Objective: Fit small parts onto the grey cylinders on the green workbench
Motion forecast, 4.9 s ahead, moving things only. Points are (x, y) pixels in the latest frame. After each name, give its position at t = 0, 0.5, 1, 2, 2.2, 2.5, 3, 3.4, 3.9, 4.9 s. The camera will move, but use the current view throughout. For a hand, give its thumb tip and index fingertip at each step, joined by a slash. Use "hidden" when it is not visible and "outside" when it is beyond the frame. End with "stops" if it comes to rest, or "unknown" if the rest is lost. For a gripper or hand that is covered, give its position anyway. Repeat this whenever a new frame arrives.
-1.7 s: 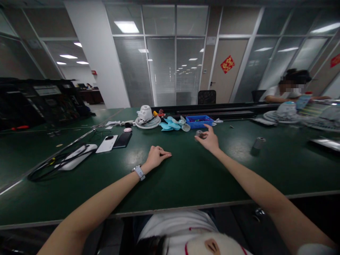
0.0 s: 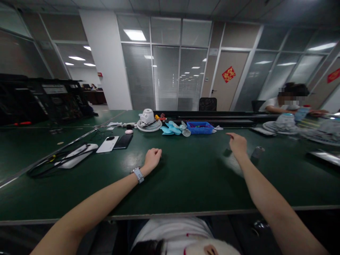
grey metal cylinder: (231, 145) (231, 145) (231, 145) (231, 145) (234, 142) (229, 140) (177, 158) (176, 158) (174, 159) (237, 143)
left hand: (160, 150)/(159, 158) (160, 150)/(160, 158) (161, 150)/(160, 158) (161, 150)/(160, 158) (161, 150)/(160, 158) (162, 149)/(161, 158) (174, 155)/(176, 154) (175, 155)/(176, 156) (171, 150)/(171, 151) (168, 151)/(169, 154)
right hand: (231, 137)/(226, 133) (234, 138)/(230, 136) (233, 139)/(230, 137) (230, 139)/(232, 137) (228, 142)/(234, 139) (221, 142)/(229, 136) (173, 164)/(175, 145) (172, 167)/(172, 148) (171, 168)/(173, 147) (233, 145)/(241, 140)

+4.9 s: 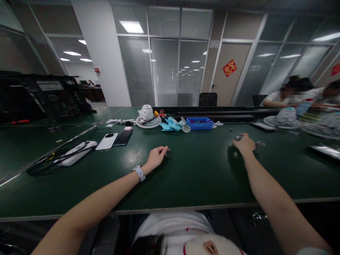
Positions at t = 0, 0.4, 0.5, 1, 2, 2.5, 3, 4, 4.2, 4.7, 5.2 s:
grey metal cylinder: (237, 139) (236, 142) (236, 142) (236, 142) (236, 142) (236, 142) (236, 142) (195, 141) (179, 151) (176, 156) (174, 156)
small dark metal part: (169, 149) (170, 158) hidden hidden hidden hidden hidden hidden hidden hidden (170, 147)
left hand: (167, 147)/(169, 151) (162, 143)/(163, 147) (161, 143)/(163, 147) (162, 144)/(164, 149) (163, 144)/(165, 149) (164, 144)/(165, 149) (164, 144)/(165, 150) (171, 150)/(170, 149) (174, 152)/(174, 148) (176, 152)/(177, 152) (168, 147)/(169, 148)
right hand: (233, 141)/(242, 136) (183, 151)/(178, 145) (172, 162)/(166, 157) (186, 151)/(176, 152) (240, 134)/(238, 130) (238, 135)/(237, 133) (236, 137)/(236, 134) (192, 143)/(197, 129) (175, 157)/(177, 136) (171, 163)/(170, 142) (171, 163)/(171, 151)

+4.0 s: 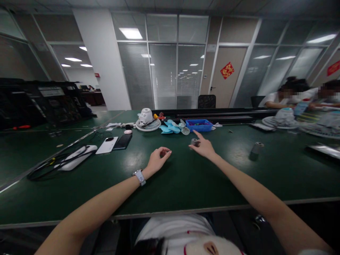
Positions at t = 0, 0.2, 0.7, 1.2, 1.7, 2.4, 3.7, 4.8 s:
grey metal cylinder: (194, 143) (178, 154) (176, 158) (174, 158) (200, 137) hidden (231, 141) (231, 141)
small dark metal part: hidden hidden hidden (170, 149) (172, 159) (169, 159) hidden hidden
left hand: (170, 152)/(170, 152) (173, 154)/(174, 150) (175, 154)/(176, 155) (168, 149)/(169, 150) (171, 158)/(171, 158) (159, 149)/(164, 149) stops
right hand: (192, 145)/(196, 131) (175, 159)/(176, 138) (171, 165)/(170, 145) (170, 165)/(171, 153) (196, 142)/(199, 136) (213, 136)/(215, 130) (235, 136)/(229, 133) (230, 137)/(227, 134)

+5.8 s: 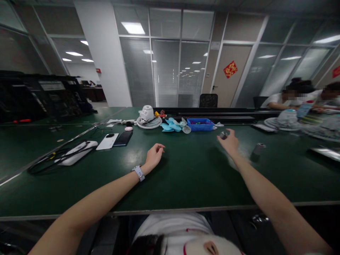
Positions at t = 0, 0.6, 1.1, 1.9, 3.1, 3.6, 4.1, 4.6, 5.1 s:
grey metal cylinder: (224, 135) (174, 156) (173, 154) (233, 137) (234, 143) (234, 143) (234, 143) (234, 143) (236, 140)
small dark metal part: hidden hidden (171, 146) (168, 157) hidden hidden hidden hidden hidden
left hand: (162, 148)/(164, 147) (173, 151)/(175, 152) (169, 146)/(171, 147) (162, 146)/(164, 147) stops
right hand: (216, 137)/(225, 131) (171, 161)/(172, 143) (170, 161)/(172, 142) (228, 138)/(236, 133) (216, 135)/(214, 133) (237, 137)/(237, 135) (235, 137)/(237, 138) (234, 137)/(237, 139) (232, 138)/(238, 139)

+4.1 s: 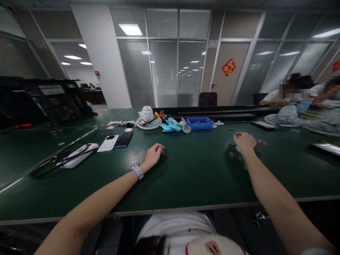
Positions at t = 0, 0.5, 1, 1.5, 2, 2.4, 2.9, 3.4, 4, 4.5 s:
grey metal cylinder: (233, 142) (233, 142) (236, 138) (222, 134) (177, 156) (176, 156) (174, 156) (210, 134) (224, 137) (234, 140)
small dark metal part: hidden hidden hidden hidden hidden hidden (171, 147) (172, 154) (168, 156) hidden
left hand: (160, 148)/(164, 149) (160, 148)/(164, 149) (161, 148)/(164, 149) (162, 147)/(165, 148) (178, 153)/(177, 149) (177, 152)/(175, 149) (170, 147)/(165, 147) (171, 153)/(169, 150) (159, 146)/(163, 151) (158, 147)/(162, 151)
right hand: (235, 135)/(236, 135) (233, 135)/(237, 136) (232, 136)/(237, 136) (216, 136)/(222, 129) (173, 162)/(172, 142) (172, 162)/(171, 143) (171, 163)/(173, 142) (206, 136)/(214, 126) (222, 134)/(231, 126) (172, 163)/(165, 159)

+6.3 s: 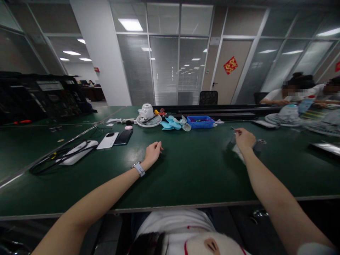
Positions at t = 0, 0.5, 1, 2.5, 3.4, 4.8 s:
grey metal cylinder: (234, 138) (234, 138) (234, 138) (216, 132) (173, 153) (234, 139)
left hand: (161, 142)/(162, 150) (161, 142)/(162, 150) (162, 142)/(162, 150) (166, 144)/(166, 151) (173, 146)/(174, 147) (158, 146)/(163, 145)
right hand: (238, 132)/(236, 131) (233, 133)/(235, 131) (233, 134)/(235, 131) (209, 135)/(216, 128) (170, 160)/(170, 142) (204, 135)/(205, 128)

